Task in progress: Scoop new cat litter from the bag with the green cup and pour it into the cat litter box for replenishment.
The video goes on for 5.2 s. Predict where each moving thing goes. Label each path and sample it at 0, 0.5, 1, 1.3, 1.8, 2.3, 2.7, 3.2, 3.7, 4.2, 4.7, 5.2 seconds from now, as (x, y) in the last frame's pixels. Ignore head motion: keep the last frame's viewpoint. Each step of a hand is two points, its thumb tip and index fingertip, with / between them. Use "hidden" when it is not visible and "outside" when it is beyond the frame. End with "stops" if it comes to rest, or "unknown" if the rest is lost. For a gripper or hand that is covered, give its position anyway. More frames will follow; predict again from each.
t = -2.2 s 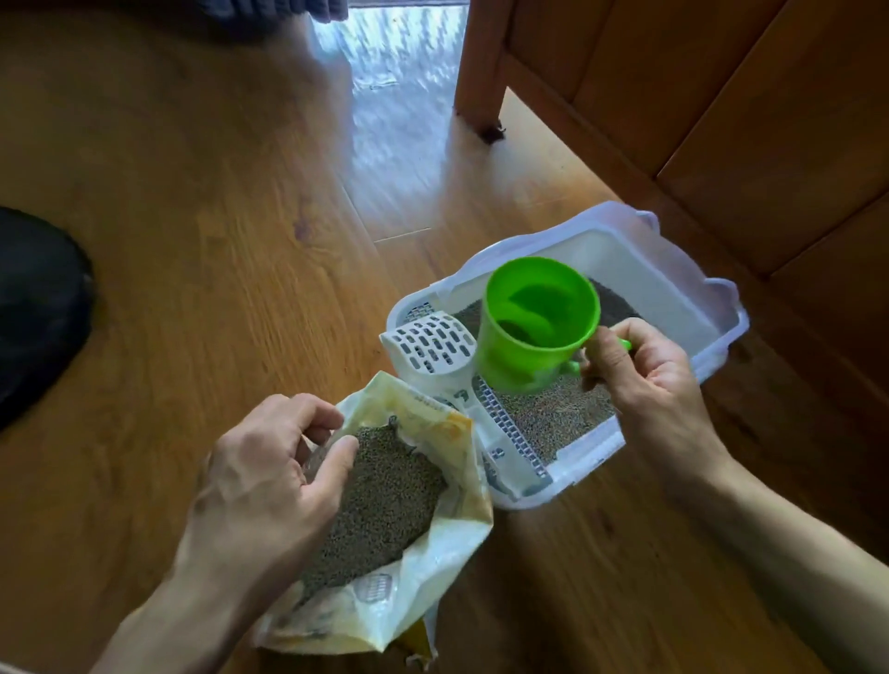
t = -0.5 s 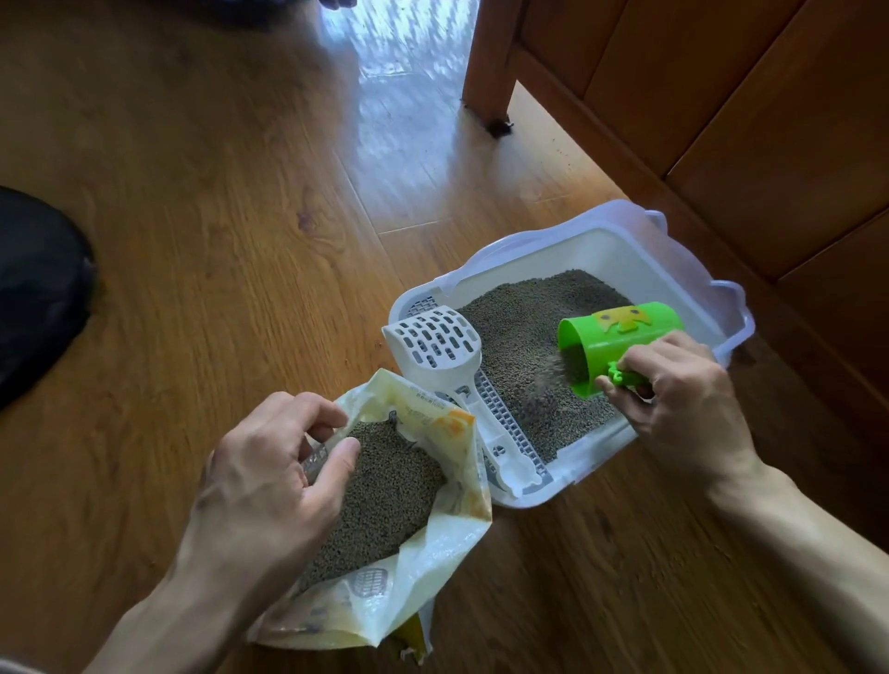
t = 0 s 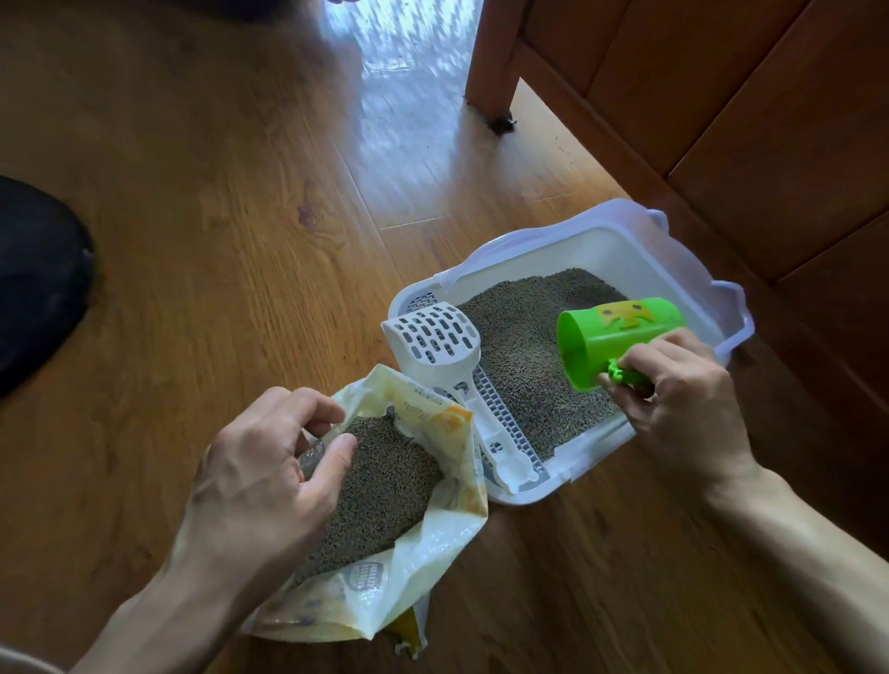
green plastic cup: (615, 342) (521, 351) (360, 480) (306, 525) (332, 522) (387, 476) (427, 416) (525, 334) (608, 317) (635, 280) (650, 279) (654, 277)
white and yellow cat litter bag: (376, 509) (373, 507) (342, 524) (363, 513) (353, 510) (363, 513) (363, 516) (370, 507) (380, 504) (384, 496) stops
left hand: (353, 444)/(349, 429) (337, 444)/(335, 430) (297, 453)/(303, 439) (289, 449)/(295, 435) (293, 446)/(292, 440) (298, 444)/(299, 440) (302, 452)/(304, 446) (331, 434)/(336, 425) (351, 432)/(354, 413) stops
right hand: (609, 378)/(634, 383) (571, 346)/(584, 366) (350, 494)/(395, 485) (329, 507)/(322, 497) (372, 496)/(387, 499) (462, 458)/(450, 478) (505, 406)/(490, 432) (608, 338)/(584, 361) (651, 319)/(656, 343) (677, 298)/(667, 307) (685, 302)/(690, 303) (677, 312)/(688, 308)

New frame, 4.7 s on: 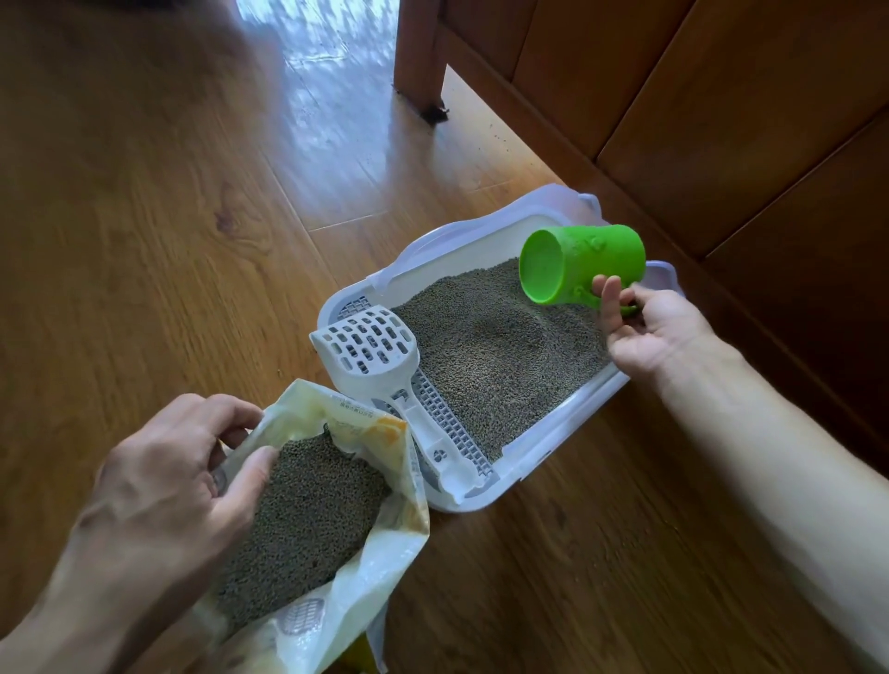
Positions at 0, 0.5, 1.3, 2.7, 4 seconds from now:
green plastic cup: (582, 265) (585, 264) (592, 262) (509, 296) (272, 540)
white and yellow cat litter bag: (311, 532) (311, 532) (310, 535) (310, 538) (287, 546)
left hand: (273, 460)/(271, 438) (271, 464)/(271, 438) (275, 470)/(272, 441) (274, 478)/(271, 447) (200, 521)/(190, 511)
right hand: (618, 286)/(622, 287) (611, 296)/(620, 292) (623, 288)/(613, 294) (568, 290)/(563, 311) (363, 489)/(412, 485)

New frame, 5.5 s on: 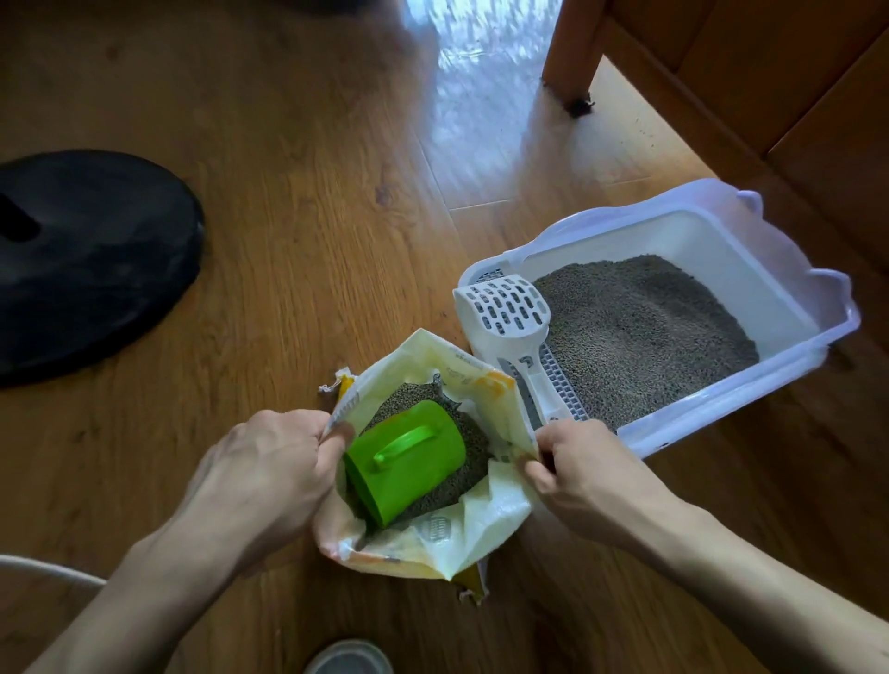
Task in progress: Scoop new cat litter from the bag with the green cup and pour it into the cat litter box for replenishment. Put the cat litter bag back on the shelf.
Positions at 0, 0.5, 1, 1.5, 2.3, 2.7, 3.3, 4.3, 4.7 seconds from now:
green plastic cup: (404, 461) (392, 483) (432, 142) hidden hidden hidden hidden hidden hidden
white and yellow cat litter bag: (425, 463) (418, 474) (526, 9) hidden hidden hidden hidden hidden hidden
left hand: (349, 406)/(321, 456) (295, 413)/(262, 483) outside/(73, 77) unknown
right hand: (518, 450)/(542, 472) (537, 427)/(562, 463) (799, 70)/outside unknown

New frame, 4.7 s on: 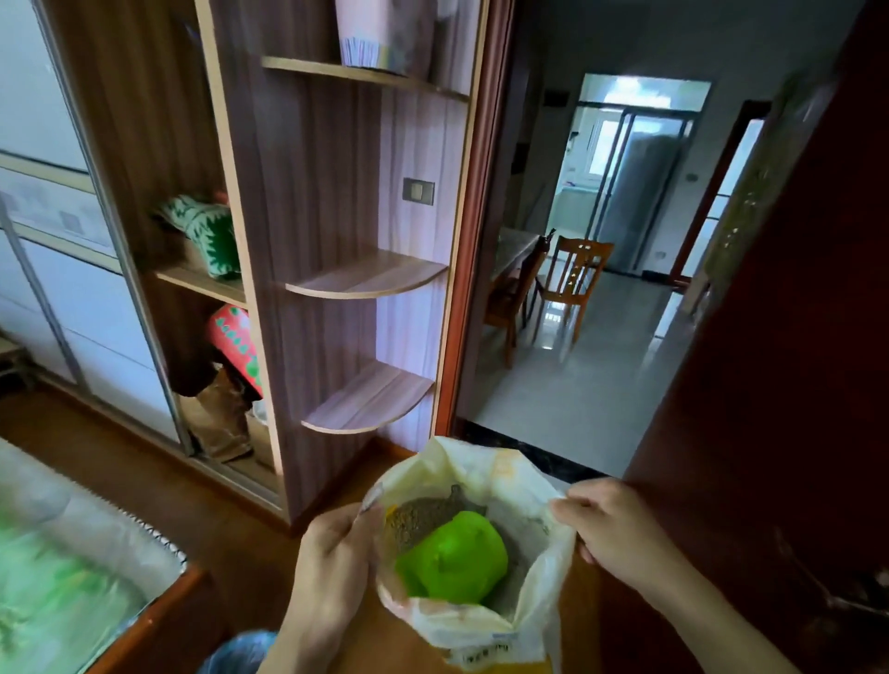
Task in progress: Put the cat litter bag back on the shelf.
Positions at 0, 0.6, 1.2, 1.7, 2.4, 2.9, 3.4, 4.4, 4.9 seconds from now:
green plastic cup: (453, 560) (436, 401) (441, 291) (408, 218) (397, 228) (394, 229) (394, 229) hidden hidden
white and yellow cat litter bag: (467, 556) (448, 383) (450, 274) (416, 211) (414, 214) (416, 220) (424, 216) hidden hidden
left hand: (374, 501)/(370, 547) (402, 360)/(397, 387) (406, 270)/(408, 285) (379, 189)/(378, 211) (372, 210)/(378, 223) (371, 225)/(376, 235) (350, 277)/(349, 275) (294, 609)/(297, 627) outside
right hand: (556, 508)/(589, 531) (494, 376)/(517, 384) (477, 265)/(494, 273) (440, 200)/(448, 206) (413, 210)/(421, 215) (409, 218)/(418, 220) (373, 241)/(368, 239) (198, 480)/(168, 491) outside

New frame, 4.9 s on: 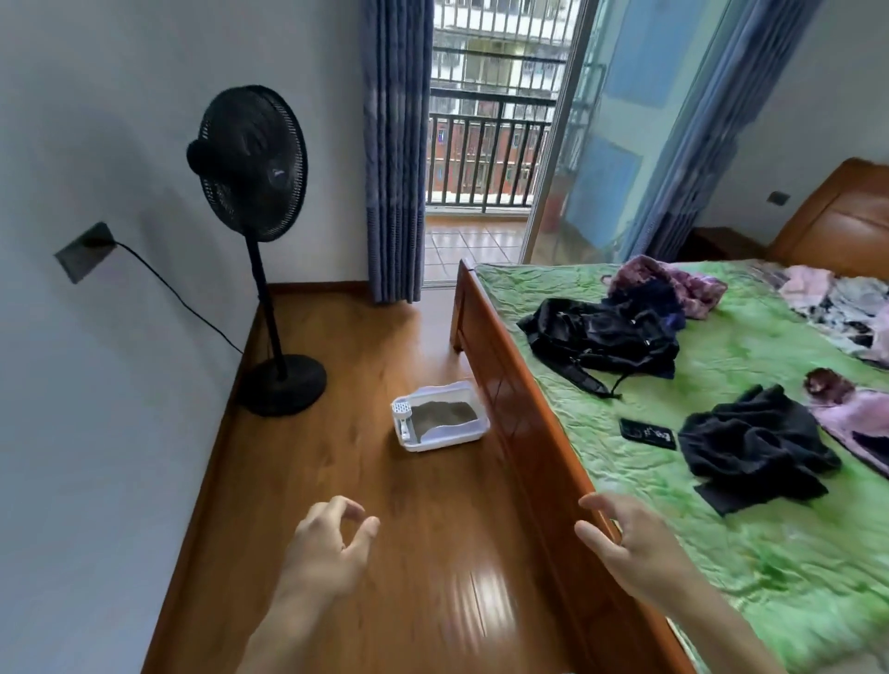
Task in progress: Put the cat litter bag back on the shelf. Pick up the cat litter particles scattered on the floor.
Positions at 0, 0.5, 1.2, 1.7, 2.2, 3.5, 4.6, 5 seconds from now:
left hand: (375, 514)/(367, 514) (361, 415)/(356, 417) (426, 316)/(422, 316) (430, 315)/(426, 317) (437, 338)/(432, 340) (443, 466)/(445, 459) (460, 480)/(458, 481) (453, 470)/(451, 471)
right hand: (574, 529)/(576, 507) (501, 406)/(503, 396) (512, 335)/(516, 332) (487, 332)/(494, 332) (487, 352)/(495, 354) (464, 479)/(470, 476) (479, 500)/(471, 493) (471, 497)/(459, 486)

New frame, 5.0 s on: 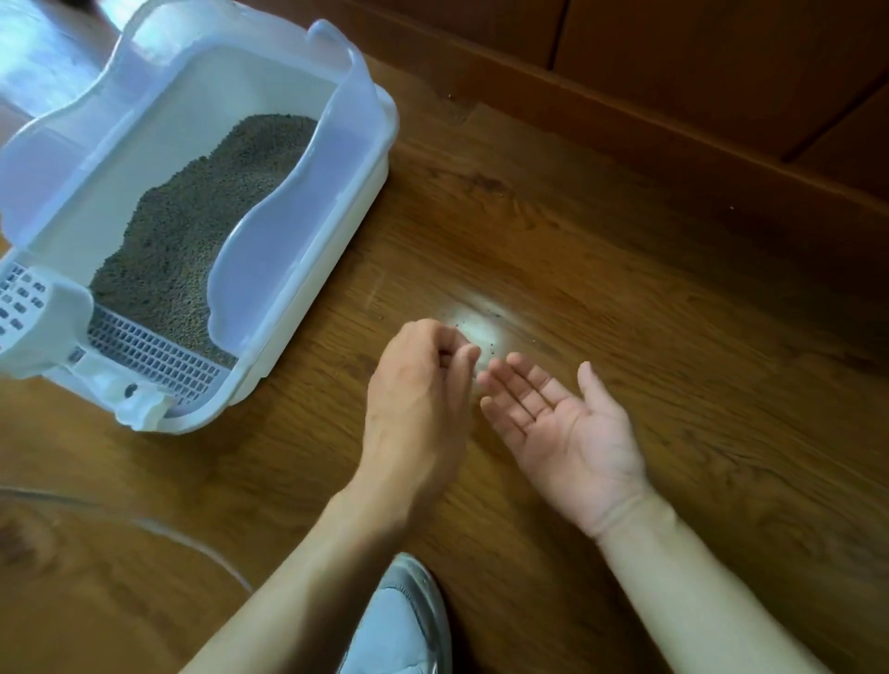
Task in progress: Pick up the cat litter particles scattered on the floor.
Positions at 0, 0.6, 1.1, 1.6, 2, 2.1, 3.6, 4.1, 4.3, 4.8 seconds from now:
left hand: (469, 345)/(465, 357) (561, 417)/(548, 424) (397, 323)/(412, 318) (413, 402)/(414, 388) (412, 379)/(404, 386) (411, 375)/(403, 382) (471, 307)/(474, 292) (498, 315)/(498, 313) (504, 299)/(495, 297) (508, 441)/(504, 446)
right hand: (586, 359)/(512, 361) (581, 357)/(518, 337) (622, 387)/(575, 356) (575, 394)/(521, 363) (569, 398)/(513, 369) (566, 393)/(510, 365) (620, 382)/(567, 345) (608, 414)/(557, 382) (601, 411)/(550, 378) (548, 384)/(501, 357)

